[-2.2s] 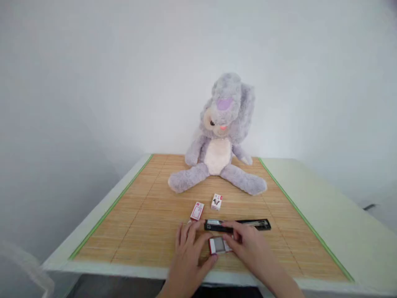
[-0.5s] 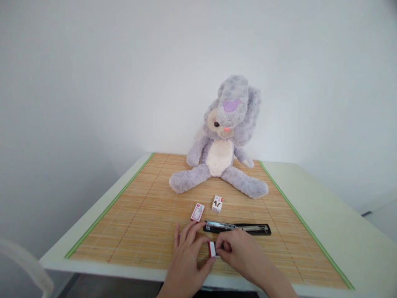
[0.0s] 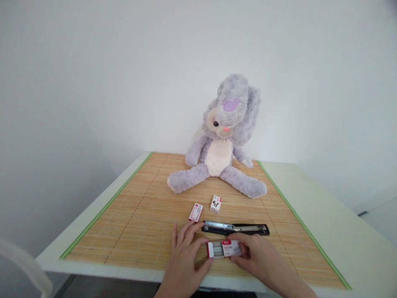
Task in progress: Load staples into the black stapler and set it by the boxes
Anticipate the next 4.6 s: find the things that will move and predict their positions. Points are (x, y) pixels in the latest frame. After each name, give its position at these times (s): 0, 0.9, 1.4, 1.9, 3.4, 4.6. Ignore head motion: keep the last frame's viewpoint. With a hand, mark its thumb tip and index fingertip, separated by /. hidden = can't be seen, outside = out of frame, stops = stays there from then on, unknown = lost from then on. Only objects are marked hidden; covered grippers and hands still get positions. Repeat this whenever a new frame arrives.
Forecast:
black stapler: (235, 228) (235, 228) (239, 230) (235, 228) (222, 227) (232, 227)
red and white staple box with a sliding tray: (225, 248) (221, 251) (221, 250) (221, 250) (221, 250) (196, 240)
left hand: (204, 256)/(210, 244) (211, 266)/(212, 238) (214, 261)/(211, 228) (213, 259)/(210, 229) (214, 261)/(215, 238) (193, 244)/(190, 218)
right hand: (237, 257)/(229, 245) (229, 259)/(221, 236) (269, 237)/(262, 222) (254, 225)/(252, 216) (227, 229)/(226, 224) (230, 230)/(230, 226)

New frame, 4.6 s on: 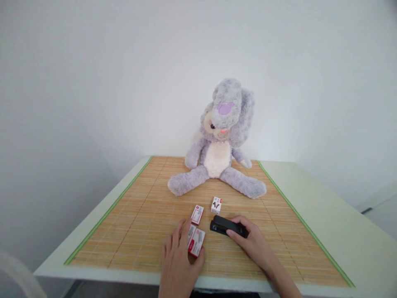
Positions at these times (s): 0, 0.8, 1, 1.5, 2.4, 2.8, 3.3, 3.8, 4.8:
black stapler: (228, 227) (229, 228) (229, 228) (229, 227) (229, 228) (229, 228) (211, 232) (171, 229) (161, 228)
red and white staple box with a sliding tray: (197, 242) (163, 232) (151, 232) stops
small white box with a red-bordered label: (197, 214) (164, 209) (152, 210) stops
small white box with a red-bordered label: (191, 233) (166, 231) (159, 230) (140, 229) stops
small white box with a binder clip picture: (216, 204) (216, 204) (216, 204) (216, 204) (167, 209) (159, 211) stops
left hand: (194, 246)/(191, 220) (164, 234)/(163, 215) (153, 233)/(152, 215) (185, 223)/(183, 207) (160, 214)/(166, 210) (151, 219)/(155, 215) (146, 218)/(146, 210) (148, 220)/(148, 210) (149, 220)/(148, 212)
right hand: (230, 231)/(230, 227) (231, 231)/(230, 226) (231, 230)/(230, 226) (230, 230)/(230, 224) (231, 231)/(230, 225) (231, 230)/(230, 226) (208, 254)/(209, 225) (168, 255)/(173, 228) (158, 254)/(164, 226)

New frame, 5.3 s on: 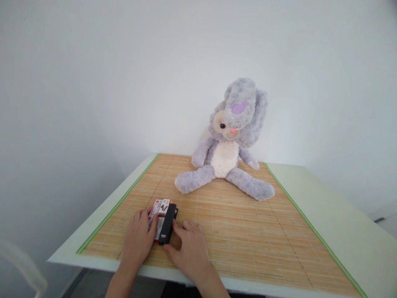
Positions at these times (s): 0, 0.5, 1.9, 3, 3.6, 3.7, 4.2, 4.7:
left hand: (157, 216)/(154, 210) (156, 217)/(154, 209) (218, 232)/(210, 210) stops
right hand: (166, 248)/(172, 223) (166, 248)/(173, 222) (227, 232)/(233, 211) (226, 233)/(233, 211) unknown

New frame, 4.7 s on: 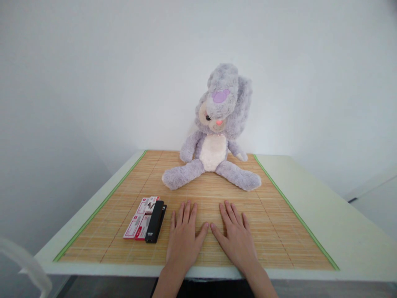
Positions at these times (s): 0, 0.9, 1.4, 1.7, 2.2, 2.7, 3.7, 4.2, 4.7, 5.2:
black stapler: (156, 222) (156, 222) (156, 222) (156, 222) (156, 222) (156, 222) (206, 211) (211, 209) (212, 208) (224, 209)
left hand: (205, 224)/(198, 204) (205, 224)/(199, 205) (205, 224)/(199, 205) (204, 226)/(200, 206) (205, 231)/(203, 210) (207, 254)/(208, 228) (202, 242)/(199, 221) (208, 234)/(206, 214) stops

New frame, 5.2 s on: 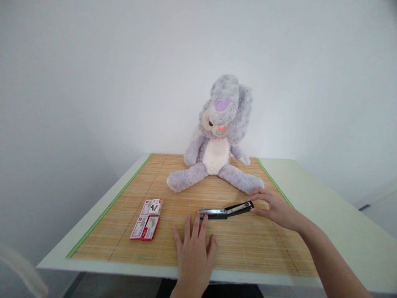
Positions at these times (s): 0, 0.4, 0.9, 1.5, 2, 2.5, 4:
red and white staple box with a sliding tray: (150, 228) (150, 228) (152, 225) (212, 238) (223, 241) (220, 237) (222, 236)
left hand: (209, 236)/(209, 215) (210, 236)/(209, 215) (163, 235)/(158, 219) (207, 246)/(213, 232) (219, 252)/(219, 230) (209, 247)/(208, 234) (208, 247)/(208, 233)
right hand: (252, 210)/(250, 203) (255, 216)/(251, 207) (269, 234)/(262, 217) (227, 238)/(223, 243) (237, 236)/(236, 245) (230, 246)/(224, 236) (238, 244)/(232, 232)

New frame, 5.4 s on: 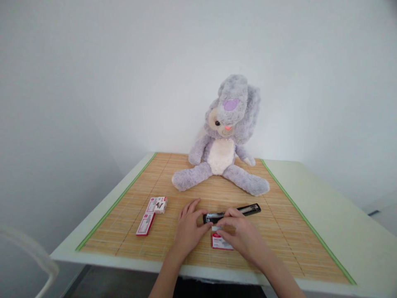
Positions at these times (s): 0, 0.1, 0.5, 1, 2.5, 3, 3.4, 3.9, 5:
black stapler: (232, 214) (233, 217) (235, 223) (235, 223) (236, 223) (226, 221) (219, 221) (223, 222) (242, 219)
red and white staple box with a sliding tray: (221, 242) (221, 242) (221, 242) (221, 242) (221, 242) (221, 242) (221, 242) (221, 242) (210, 229)
silver strip of staples: (215, 228) (219, 220) (220, 221) hidden hidden hidden hidden hidden hidden
left hand: (210, 224)/(210, 214) (211, 227)/(210, 217) (212, 231)/(212, 220) (212, 231)/(212, 220) (213, 230)/(212, 219) (213, 231)/(212, 220) (213, 231)/(212, 221) (212, 231)/(212, 219) (216, 229)/(215, 225)
right hand: (220, 231)/(218, 230) (222, 223)/(220, 222) (224, 223)/(222, 222) (226, 225)/(226, 219) (257, 222)/(255, 212) (235, 216)/(235, 209) (217, 224)/(216, 218) (226, 224)/(226, 219) (243, 223)/(245, 224)

